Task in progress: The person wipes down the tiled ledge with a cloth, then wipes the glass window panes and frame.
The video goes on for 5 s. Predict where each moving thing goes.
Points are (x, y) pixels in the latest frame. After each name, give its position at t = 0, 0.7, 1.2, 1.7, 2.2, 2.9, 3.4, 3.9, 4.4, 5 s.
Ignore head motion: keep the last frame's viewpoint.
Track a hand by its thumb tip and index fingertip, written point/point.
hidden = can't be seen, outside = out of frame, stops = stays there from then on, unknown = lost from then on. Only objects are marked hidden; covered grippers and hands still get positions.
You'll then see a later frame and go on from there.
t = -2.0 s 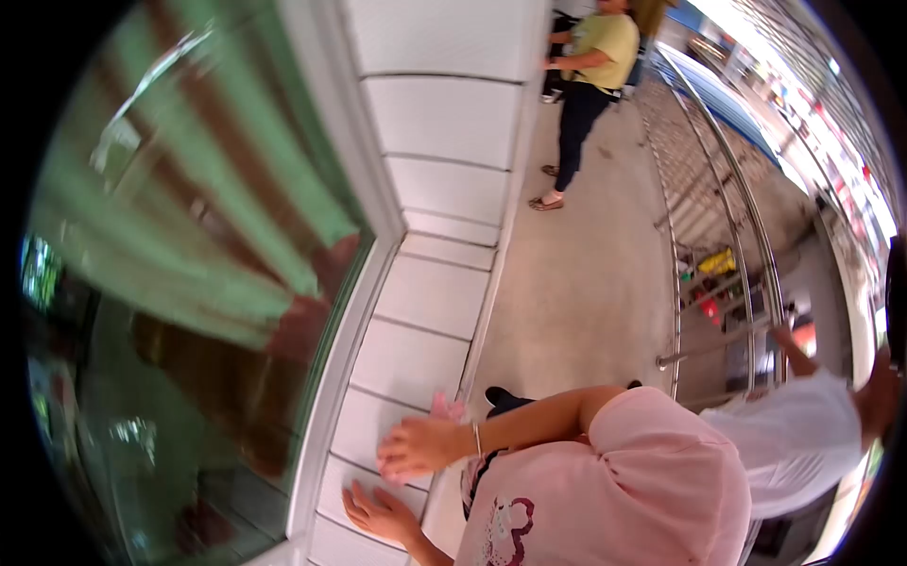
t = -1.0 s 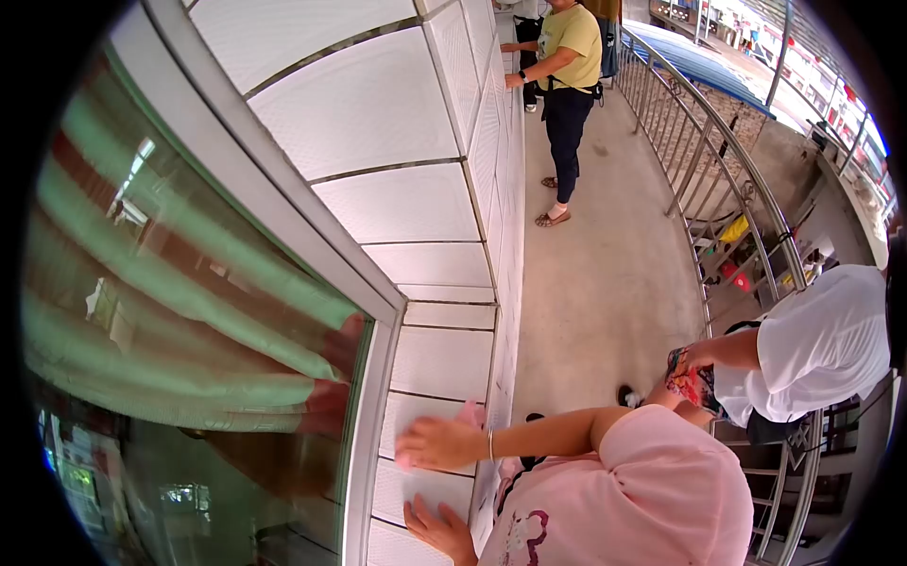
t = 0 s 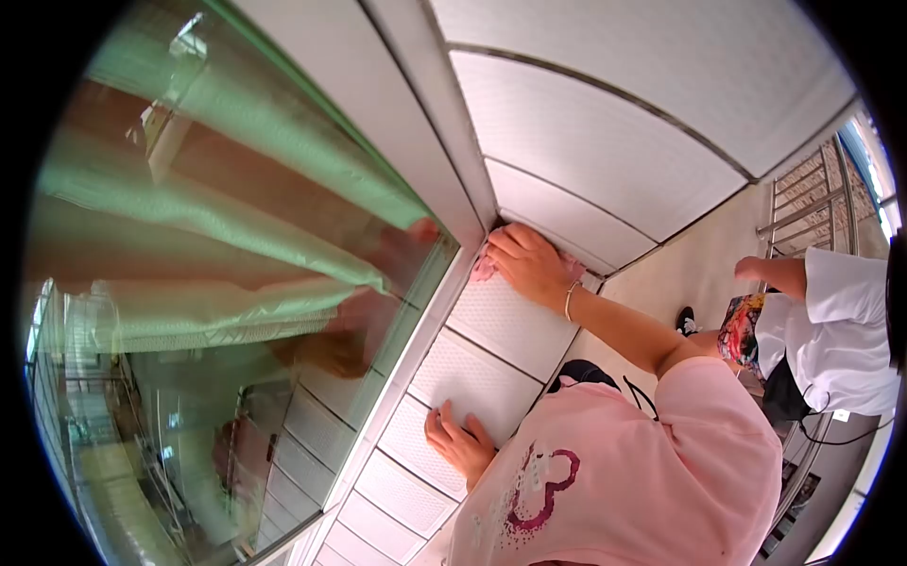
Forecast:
pink cleaning cloth: (505, 259) (564, 363) (486, 330) (568, 375) (480, 334) (449, 367) (487, 320) (477, 413) (469, 313) (526, 392)
left hand: (469, 414)/(445, 400) (452, 433)/(433, 424) (458, 425)/(438, 414) (444, 425)/(428, 415) (450, 420)/(437, 409) (450, 424)/(439, 413) (450, 421)/(438, 410) (454, 418)/(444, 408) (452, 419)/(443, 409) (434, 424)/(428, 416)
right hand: (497, 261)/(489, 245) (572, 355)/(571, 348) (498, 320)/(490, 311) (568, 362)/(561, 364) (496, 340)/(482, 317) (468, 372)/(452, 361) (498, 325)/(491, 301) (495, 420)/(477, 406) (469, 315)/(463, 295) (533, 379)/(535, 376)

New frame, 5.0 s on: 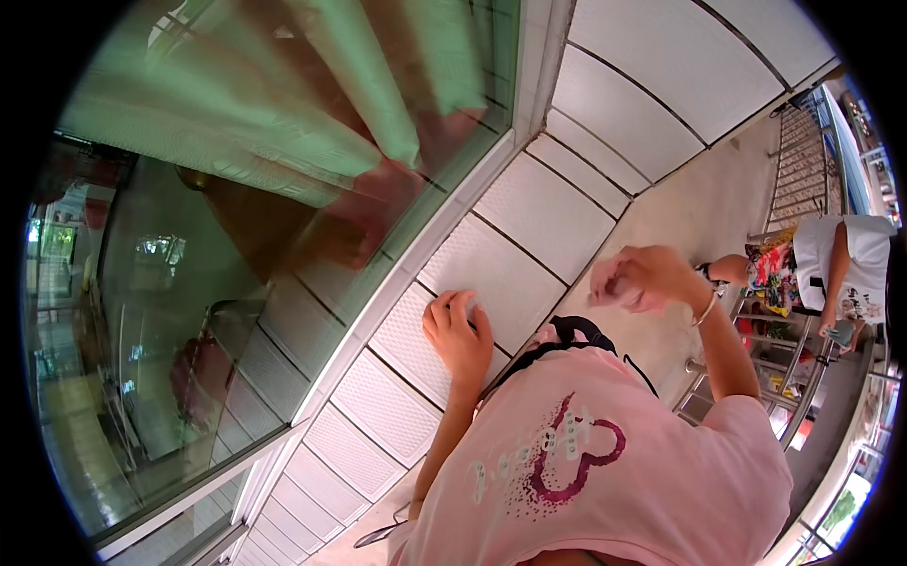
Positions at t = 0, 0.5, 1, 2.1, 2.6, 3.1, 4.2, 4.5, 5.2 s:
pink cleaning cloth: (614, 284) (554, 196) (502, 200) (549, 169) (518, 246) (470, 311) (385, 381) (429, 367) (292, 482)
left hand: (477, 306)/(472, 291) (487, 306)/(481, 290) (474, 315)/(467, 300) (463, 313)/(450, 293) (446, 301)/(434, 285) (488, 320)/(476, 292) (396, 386)/(379, 369) (445, 372)/(433, 355) (295, 479)/(284, 475)
right hand: (629, 266)/(628, 265) (571, 194)/(574, 160) (505, 200)/(510, 162) (564, 184)/(546, 159) (516, 281)/(501, 259) (493, 248)/(493, 224) (491, 286)/(487, 266) (507, 279)/(501, 265) (466, 319)/(465, 315)

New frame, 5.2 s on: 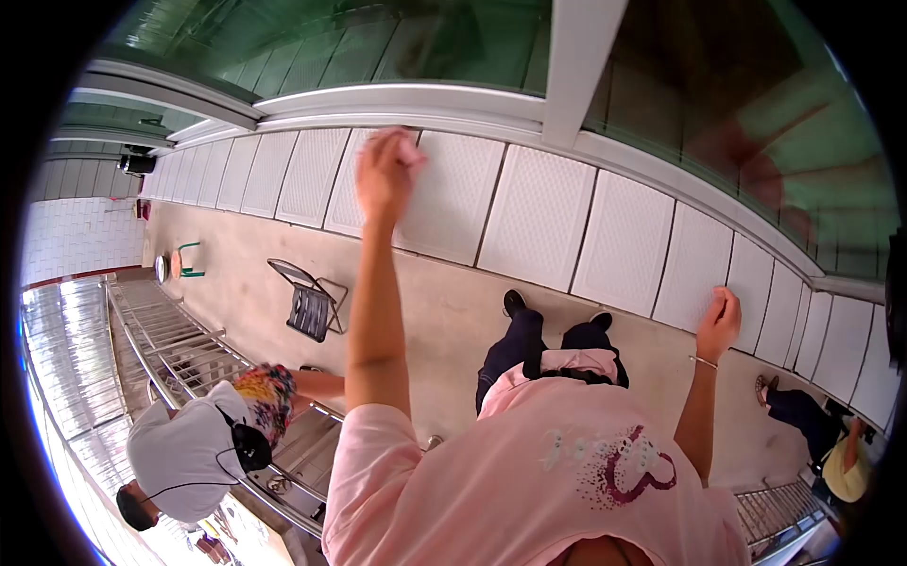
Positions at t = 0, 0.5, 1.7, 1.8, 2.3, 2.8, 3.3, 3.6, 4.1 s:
pink cleaning cloth: (398, 149) (393, 201) (451, 263) (403, 271) (581, 225) (328, 146) (454, 129) (523, 143) (584, 187)
left hand: (405, 151)/(405, 134) (398, 203)/(393, 183) (468, 273)/(463, 243) (421, 270)/(411, 244) (595, 250)/(615, 223) (334, 146)/(330, 126) (462, 138)/(469, 114) (536, 159)/(548, 135) (596, 220)/(615, 197)
right hand: (720, 291)/(718, 288) (726, 297)/(725, 290) (655, 284)/(650, 277) (660, 301)/(657, 295) (682, 298)/(680, 292) (689, 287)/(687, 283) (704, 274)/(701, 268) (703, 274)/(701, 267) (686, 277)/(685, 271)

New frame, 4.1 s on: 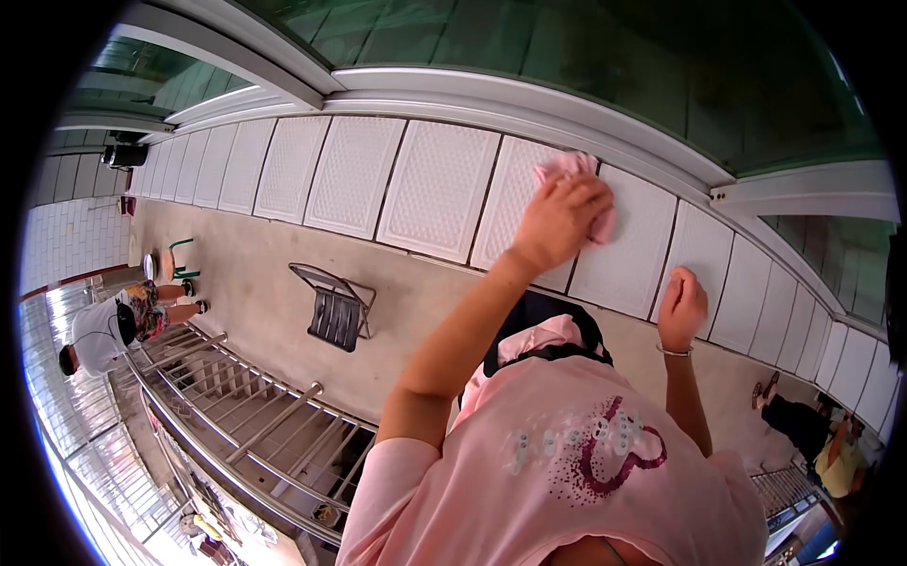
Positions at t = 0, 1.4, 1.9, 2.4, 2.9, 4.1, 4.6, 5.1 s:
pink cleaning cloth: (580, 190) (649, 133) (435, 119) (543, 152) (543, 152) (593, 150) (595, 148) (608, 151)
left hand: (590, 220)/(610, 197) (662, 149)/(657, 134) (423, 93)/(417, 87) (618, 165)/(632, 141) (623, 164)/(641, 136) (644, 160)/(653, 142) (648, 155)/(652, 149) (642, 164)/(644, 150)
right hand: (677, 273)/(676, 267) (710, 260)/(707, 256) (731, 273)/(729, 268) (728, 280)/(727, 277) (733, 284)/(732, 280) stops

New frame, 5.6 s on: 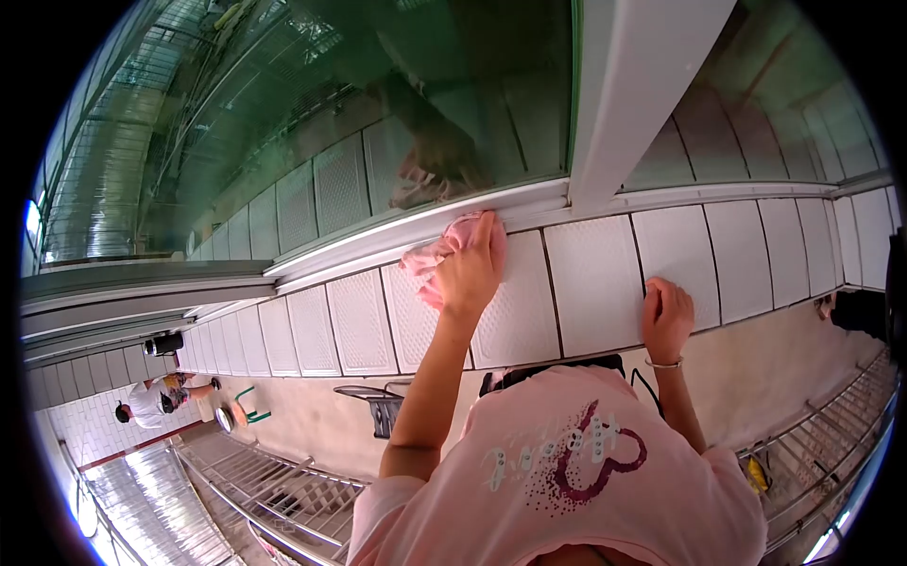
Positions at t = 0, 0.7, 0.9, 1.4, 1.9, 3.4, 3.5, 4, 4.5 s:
pink cleaning cloth: (451, 252) (447, 251) (442, 256) (447, 262) (451, 268) (289, 352) (289, 352) (313, 317) (325, 319)
left hand: (495, 232)/(489, 215) (498, 227)/(492, 210) (493, 235)/(487, 214) (481, 248)/(478, 237) (512, 292)/(504, 258) (298, 366)/(287, 360) (411, 314)/(410, 293) (352, 311)/(344, 292) (375, 319)/(364, 297)
right hand: (654, 284)/(651, 280) (656, 284)/(653, 280) (654, 285)/(651, 282) (652, 290)/(650, 285) (648, 291)/(645, 286) (591, 250)/(594, 244) (601, 250)/(602, 244) (596, 268)/(598, 262) (575, 263)/(577, 257)

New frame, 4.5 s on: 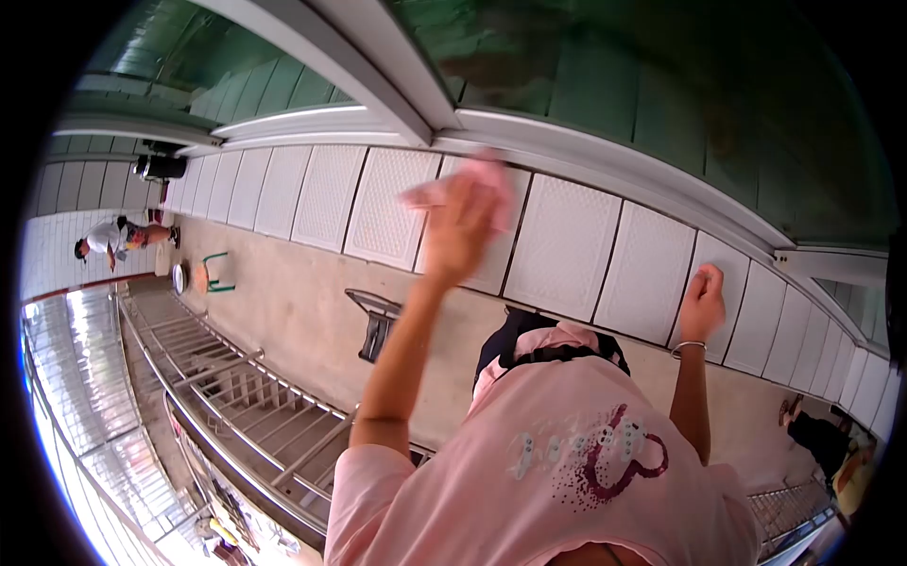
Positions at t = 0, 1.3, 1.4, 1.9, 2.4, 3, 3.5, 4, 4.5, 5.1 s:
pink cleaning cloth: (468, 190) (433, 215) (396, 200) (344, 218) (307, 200) (220, 159) (201, 242) (265, 219) (367, 148) (696, 240)
left hand: (483, 220)/(491, 190) (471, 215)/(456, 191) (431, 198)/(412, 178) (387, 207)/(372, 193) (369, 192)/(350, 173) (254, 148)/(244, 139) (207, 224)/(198, 224) (292, 214)/(280, 196) (355, 141)/(345, 129) (671, 244)/(670, 204)
right hand: (698, 269)/(700, 265) (638, 237)/(640, 230) (649, 231)/(651, 224) (647, 249)/(649, 242) (596, 237)/(596, 232) (664, 225)/(662, 218) (675, 304)/(676, 298) (685, 283)/(689, 275) (716, 321)/(715, 315) (731, 348)/(730, 344)

